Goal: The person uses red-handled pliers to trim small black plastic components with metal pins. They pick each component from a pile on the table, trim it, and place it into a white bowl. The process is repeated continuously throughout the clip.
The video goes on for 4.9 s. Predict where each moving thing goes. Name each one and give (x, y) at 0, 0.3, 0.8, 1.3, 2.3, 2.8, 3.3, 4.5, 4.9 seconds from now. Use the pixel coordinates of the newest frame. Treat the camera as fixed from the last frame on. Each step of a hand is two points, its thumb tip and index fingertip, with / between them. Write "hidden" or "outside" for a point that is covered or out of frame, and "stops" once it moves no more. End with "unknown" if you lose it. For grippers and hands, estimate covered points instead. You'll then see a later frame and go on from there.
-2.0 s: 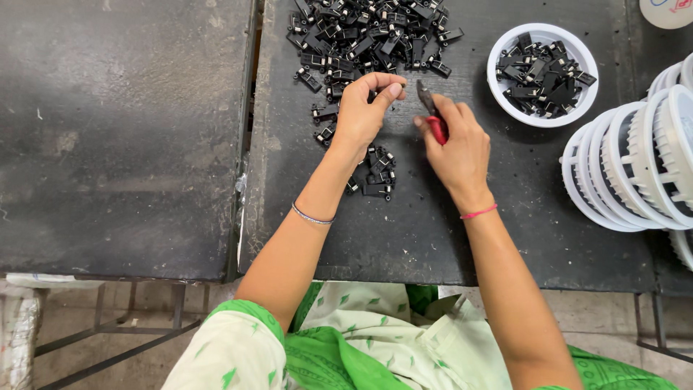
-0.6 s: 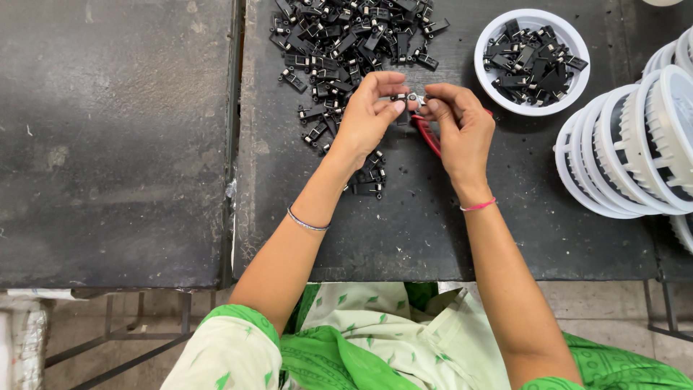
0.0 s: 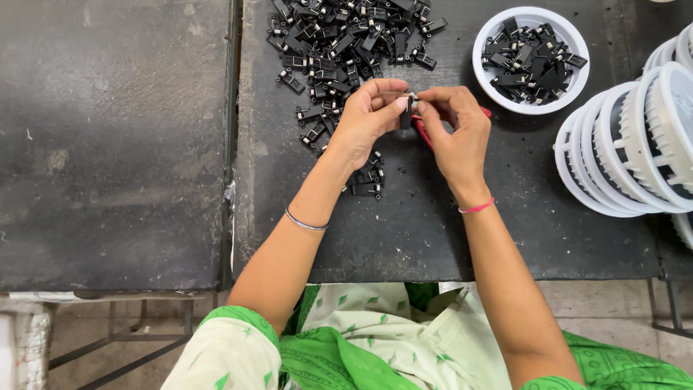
left hand: (403, 101)/(404, 87) (405, 103)/(403, 86) (414, 111)/(409, 90) (414, 109)/(406, 90) (411, 113)/(406, 81) (374, 75)/(360, 50) (317, 61)/(316, 47) (377, 92)/(373, 80) (378, 91)/(374, 78)
right hand: (422, 105)/(422, 96) (422, 108)/(440, 83) (428, 113)/(459, 89) (425, 113)/(452, 89) (423, 117)/(421, 117) (499, 92)/(486, 86) (463, 102)/(458, 97) (428, 126)/(435, 112) (407, 138)/(413, 127)

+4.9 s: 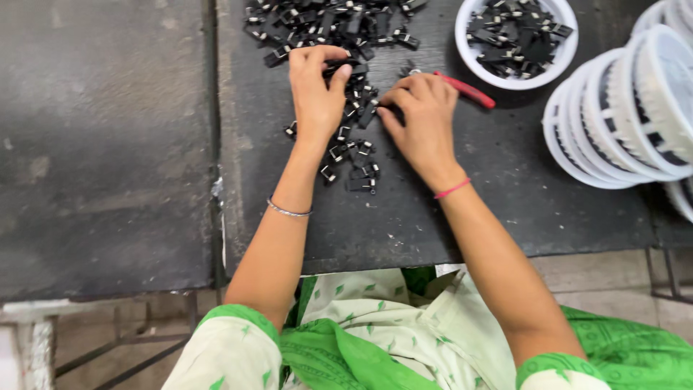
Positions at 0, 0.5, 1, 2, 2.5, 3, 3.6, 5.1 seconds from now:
red-handled pliers: (435, 95) (435, 95) (435, 95) (435, 95) (435, 95) (435, 95) (433, 84) (379, 106)
black plastic component with metal pins: (340, 67) (367, 89) (391, 82) (391, 82) (364, 67) (358, 79) (340, 82) (326, 88)
left hand: (347, 67)/(341, 52) (398, 77)/(398, 57) (392, 75)/(397, 60) (386, 75)/(394, 65) (362, 50)/(368, 45) (388, 70)/(391, 63) (367, 66)/(372, 58) (354, 76)/(360, 72)
right hand: (380, 113)/(386, 102) (404, 90)/(413, 84) (421, 78)/(421, 67) (404, 80)/(408, 80) (418, 67)/(418, 70) (401, 76)/(404, 75) (425, 81)/(438, 58) (363, 114)/(377, 83)

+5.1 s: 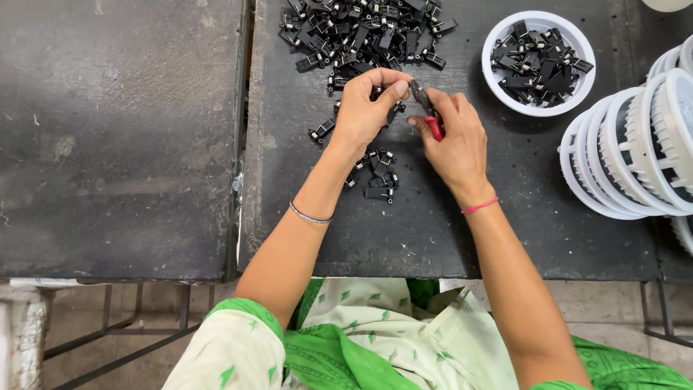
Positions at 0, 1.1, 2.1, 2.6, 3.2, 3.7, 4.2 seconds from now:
red-handled pliers: (431, 113) (461, 109) stops
black plastic component with metal pins: (376, 92) (404, 93) (423, 96) (425, 97) (425, 105) (421, 104) (452, 94)
left hand: (406, 83)/(409, 80) (432, 90)/(434, 78) (426, 88)/(430, 75) (427, 91)/(433, 79) (427, 99)/(432, 87) (423, 101)/(427, 88) (432, 95)/(430, 69)
right hand: (410, 119)/(428, 92) (445, 89)/(449, 82) (447, 86)/(455, 71) (444, 89)/(467, 75) (442, 95)/(463, 86) (436, 102)/(465, 87) (476, 93)/(486, 88)

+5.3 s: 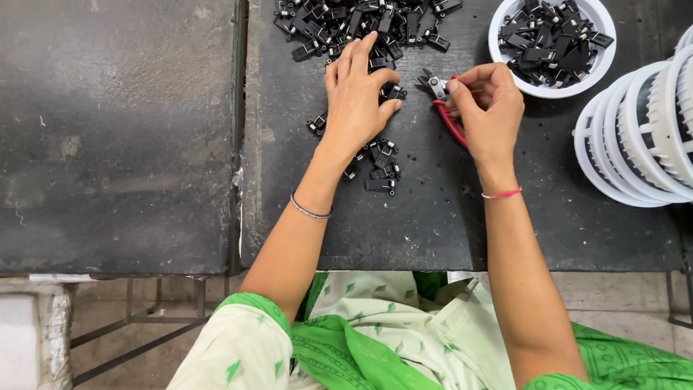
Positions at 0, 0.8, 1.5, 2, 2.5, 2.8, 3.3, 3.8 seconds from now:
red-handled pliers: (456, 103) (456, 103) (456, 103) (456, 103) (456, 103) (456, 103) (435, 97) (423, 101)
black plastic component with metal pins: (391, 92) (414, 89) (412, 92) (385, 84) (363, 79) (365, 82) (362, 84) (358, 82)
left hand: (397, 107)/(394, 83) (417, 107)/(418, 80) (414, 85)/(415, 78) (413, 78)/(413, 80) (389, 61)/(392, 58) (396, 67)/(399, 59) (394, 72)/(399, 65) (389, 71)/(395, 66)
right hand: (452, 80)/(464, 81) (429, 94)/(431, 87) (428, 95)/(431, 94) (444, 87)/(442, 85) (425, 117)/(452, 79) (432, 113)/(460, 77) (414, 103)/(434, 69) (397, 110)/(417, 72)

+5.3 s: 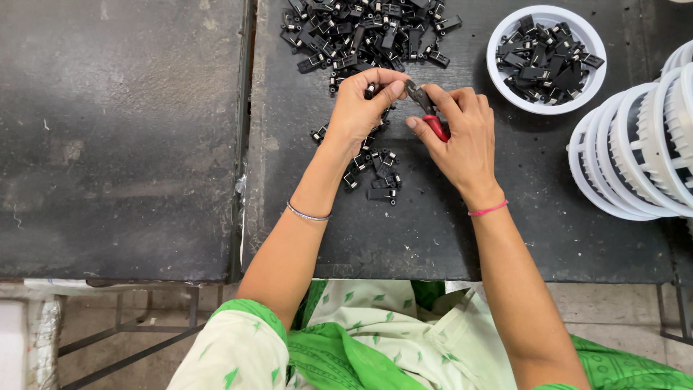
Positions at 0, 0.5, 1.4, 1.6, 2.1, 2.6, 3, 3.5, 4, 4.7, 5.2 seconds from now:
red-handled pliers: (430, 113) (432, 115) (450, 105) (457, 112) stops
black plastic component with metal pins: (370, 91) (372, 92) (376, 94) (399, 95) (420, 94) (429, 99) (425, 96) (430, 98) (436, 98) (431, 97) (421, 99)
left hand: (401, 84)/(405, 81) (403, 87)/(407, 82) (409, 88)/(412, 78) (430, 92)/(433, 81) (423, 90)/(430, 72) (429, 92)/(436, 78) (425, 89)/(431, 75) (427, 87)/(436, 78) (436, 90)/(444, 80) (429, 89)/(430, 77) (420, 93)/(421, 82)
right hand: (408, 122)/(427, 89) (412, 123)/(430, 95) (426, 106)/(445, 81) (443, 97)/(452, 83) (474, 79)/(477, 79) (460, 87)/(459, 86) (446, 92)/(445, 82) (451, 88)/(451, 80) (454, 92)/(456, 84) (451, 94)/(453, 91) (437, 97)/(439, 94)

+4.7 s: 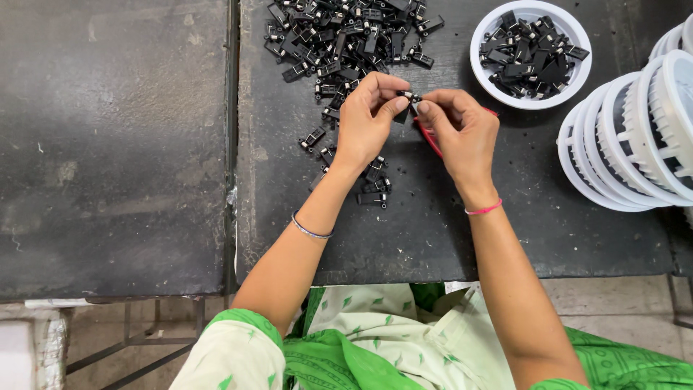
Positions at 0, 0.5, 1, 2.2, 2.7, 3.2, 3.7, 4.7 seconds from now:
black plastic component with metal pins: hidden hidden hidden (359, 97) (398, 112) (409, 98) (416, 108) (401, 110)
left hand: (403, 100)/(403, 88) (394, 104)/(394, 94) (384, 100)/(376, 75) (357, 105)/(349, 88) (393, 116)/(399, 99) (388, 107)/(386, 72) (401, 114)/(411, 94) (396, 110)/(402, 98)
right hand: (423, 104)/(425, 101) (409, 109)/(411, 105) (438, 100)/(434, 101) (451, 100)/(446, 98) (416, 109)/(412, 109) (428, 102)/(421, 107) (432, 104)/(422, 115) (416, 110)/(413, 112)

